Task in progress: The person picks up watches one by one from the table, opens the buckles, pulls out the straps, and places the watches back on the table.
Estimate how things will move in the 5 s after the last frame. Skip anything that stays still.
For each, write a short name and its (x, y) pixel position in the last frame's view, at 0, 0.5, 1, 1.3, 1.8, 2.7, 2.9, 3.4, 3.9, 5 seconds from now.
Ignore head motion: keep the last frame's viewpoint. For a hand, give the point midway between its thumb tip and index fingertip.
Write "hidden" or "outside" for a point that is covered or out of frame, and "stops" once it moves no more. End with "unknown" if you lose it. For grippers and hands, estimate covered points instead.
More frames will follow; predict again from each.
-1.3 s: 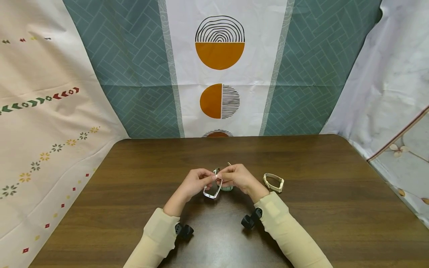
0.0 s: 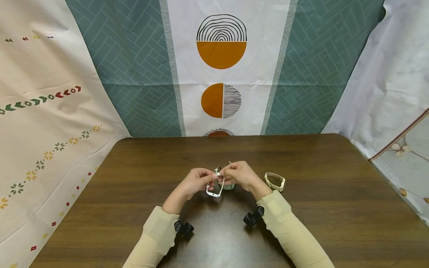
right hand: (219, 174) (220, 173) (220, 173) (221, 172) (220, 171) (220, 174) (220, 173) (221, 169) (221, 167) (222, 165)

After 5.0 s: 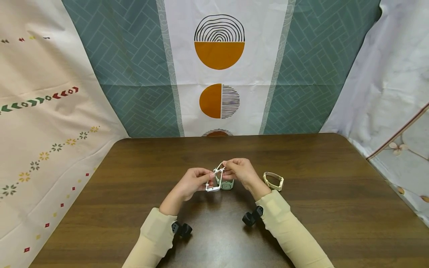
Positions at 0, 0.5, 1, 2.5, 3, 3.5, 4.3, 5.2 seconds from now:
left hand: (212, 177) (212, 178) (212, 178) (215, 178) (213, 177) (209, 172) (204, 167) (197, 163)
right hand: (221, 165) (221, 165) (222, 165) (217, 167) (214, 168) (209, 175) stops

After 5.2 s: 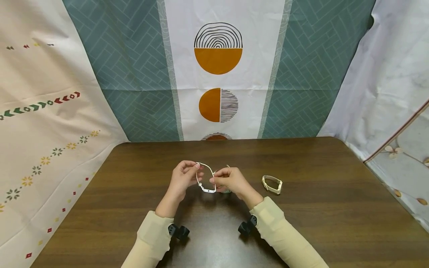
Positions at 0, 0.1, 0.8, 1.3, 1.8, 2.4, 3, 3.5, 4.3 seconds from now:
white wristwatch: (208, 190) (208, 189) (198, 190) (184, 190) (180, 193) stops
left hand: (196, 166) (195, 166) (186, 167) (174, 169) (172, 173) (173, 177) (173, 178) (174, 169) (225, 168)
right hand: (210, 180) (209, 180) (201, 180) (187, 181) (182, 185) (184, 186) (187, 185) (199, 175) (241, 166)

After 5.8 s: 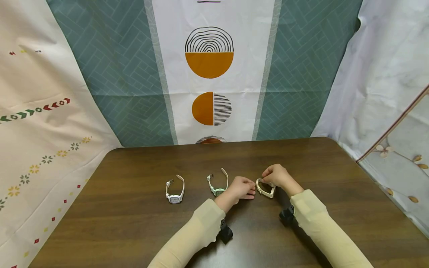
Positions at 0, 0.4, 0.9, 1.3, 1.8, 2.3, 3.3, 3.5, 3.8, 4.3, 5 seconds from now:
cream wristwatch: (267, 194) (261, 196) (255, 199) (257, 200) (255, 197) (254, 198) (255, 199) (255, 200) (254, 200) stops
right hand: (261, 180) (256, 182) (251, 181) (251, 182) (252, 180) (253, 181) (255, 182) (256, 182) (254, 184) stops

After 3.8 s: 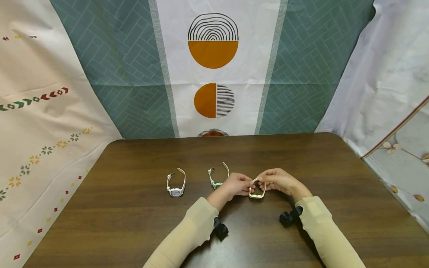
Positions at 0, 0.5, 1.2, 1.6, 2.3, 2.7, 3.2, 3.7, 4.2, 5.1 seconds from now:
cream wristwatch: (256, 196) (256, 196) (254, 198) (254, 198) (258, 206) (257, 205) stops

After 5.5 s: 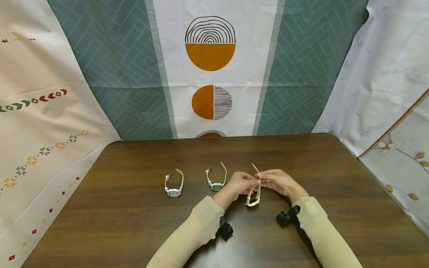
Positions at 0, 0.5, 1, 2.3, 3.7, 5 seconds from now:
left hand: (258, 183) (257, 184) (256, 183) (256, 185) (247, 177) (249, 177)
right hand: (256, 175) (256, 175) (256, 174) (255, 176) (251, 185) (257, 189)

